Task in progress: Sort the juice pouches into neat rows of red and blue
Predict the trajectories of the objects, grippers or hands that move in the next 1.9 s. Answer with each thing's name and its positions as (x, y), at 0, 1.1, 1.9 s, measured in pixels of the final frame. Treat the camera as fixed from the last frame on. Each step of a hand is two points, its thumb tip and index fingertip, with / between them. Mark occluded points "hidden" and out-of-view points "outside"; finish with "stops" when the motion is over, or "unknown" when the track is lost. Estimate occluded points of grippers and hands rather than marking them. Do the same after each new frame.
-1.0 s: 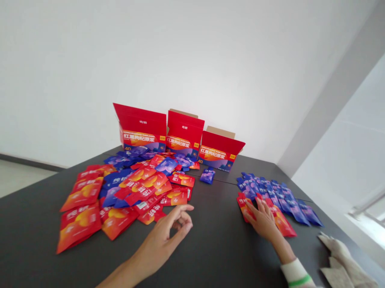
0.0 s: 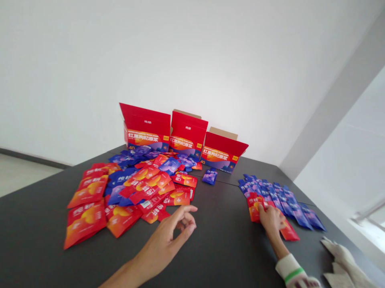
blue juice pouch: (209, 177) (213, 176) (205, 213)
left hand: (193, 224)/(197, 211) (184, 219)/(189, 205) (216, 193)/(213, 198)
right hand: (262, 205)/(265, 209) (225, 169)/(225, 167) (217, 201)/(214, 207)

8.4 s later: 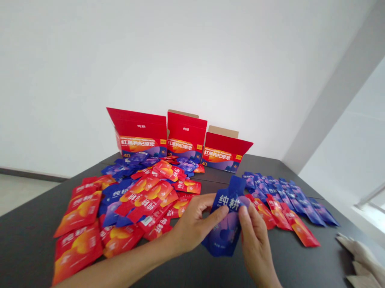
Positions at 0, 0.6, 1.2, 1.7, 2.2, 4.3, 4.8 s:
blue juice pouch: (226, 219) (225, 221) (262, 193) (249, 180) stops
left hand: (230, 210)/(234, 217) (228, 210)/(237, 210) (231, 215)/(231, 210) (225, 218)/(228, 209) (224, 220)/(229, 209) unknown
right hand: (239, 210)/(231, 203) (237, 220)/(232, 206) (267, 185)/(267, 197) (249, 175)/(252, 174) (234, 186)/(237, 180) (168, 204)/(169, 194) (170, 210)/(172, 195)

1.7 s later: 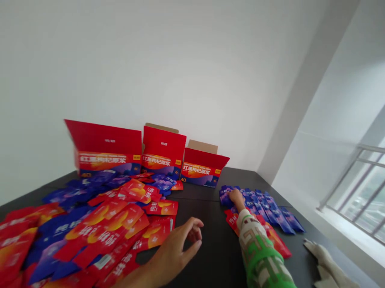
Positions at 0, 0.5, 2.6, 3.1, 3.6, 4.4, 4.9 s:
red juice pouch: hidden hidden (134, 230) (136, 231) (135, 233) (174, 282) outside
right hand: (228, 190)/(231, 188) (214, 202)/(217, 196) (135, 234)/(138, 221) (137, 242)/(141, 222) (132, 231)/(138, 220) outside/(196, 284) (241, 240)/(238, 226)

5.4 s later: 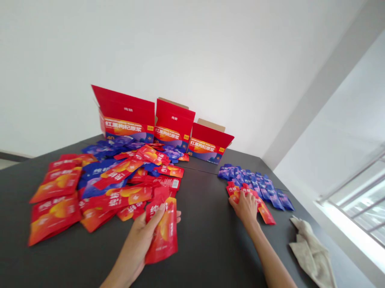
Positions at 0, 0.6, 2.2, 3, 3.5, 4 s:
red juice pouch: (233, 192) (238, 196) (238, 196) (238, 196) (234, 198) (243, 189)
red juice pouch: (265, 212) (265, 212) (262, 202) stops
left hand: (170, 207)/(170, 205) (170, 208)/(171, 209) (172, 211)/(168, 208) (173, 214)/(168, 208) (174, 211)/(168, 208) (171, 218)/(168, 210)
right hand: (234, 200)/(243, 193) (245, 196)/(254, 195) (264, 196)/(262, 195) (244, 197)/(244, 192) (234, 201)/(239, 201) (246, 187)/(247, 191)

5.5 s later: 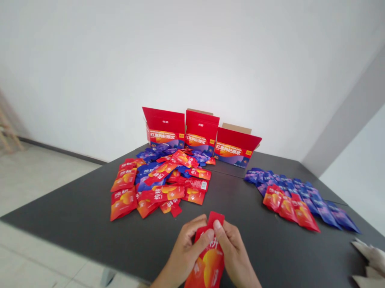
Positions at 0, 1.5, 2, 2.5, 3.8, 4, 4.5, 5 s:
red juice pouch: (208, 258) hidden (313, 214) (307, 211) (314, 215) stops
red juice pouch: (162, 193) (162, 193) (162, 193) (162, 193) (177, 202) (173, 203) (169, 237) (174, 245)

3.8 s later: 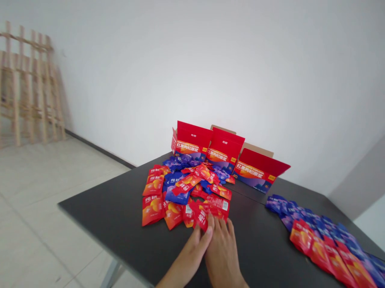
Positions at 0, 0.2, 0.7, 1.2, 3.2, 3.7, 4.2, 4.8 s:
red juice pouch: (202, 218) (202, 219) (207, 257) (216, 267) outside (367, 260) (377, 273) (377, 273)
right hand: (209, 234)/(202, 218) (203, 254)/(203, 222) (214, 234)/(215, 250) (221, 236)/(220, 249) (384, 269)/outside (365, 262)/(365, 256) (306, 238)/(296, 227) (212, 220)/(211, 208)

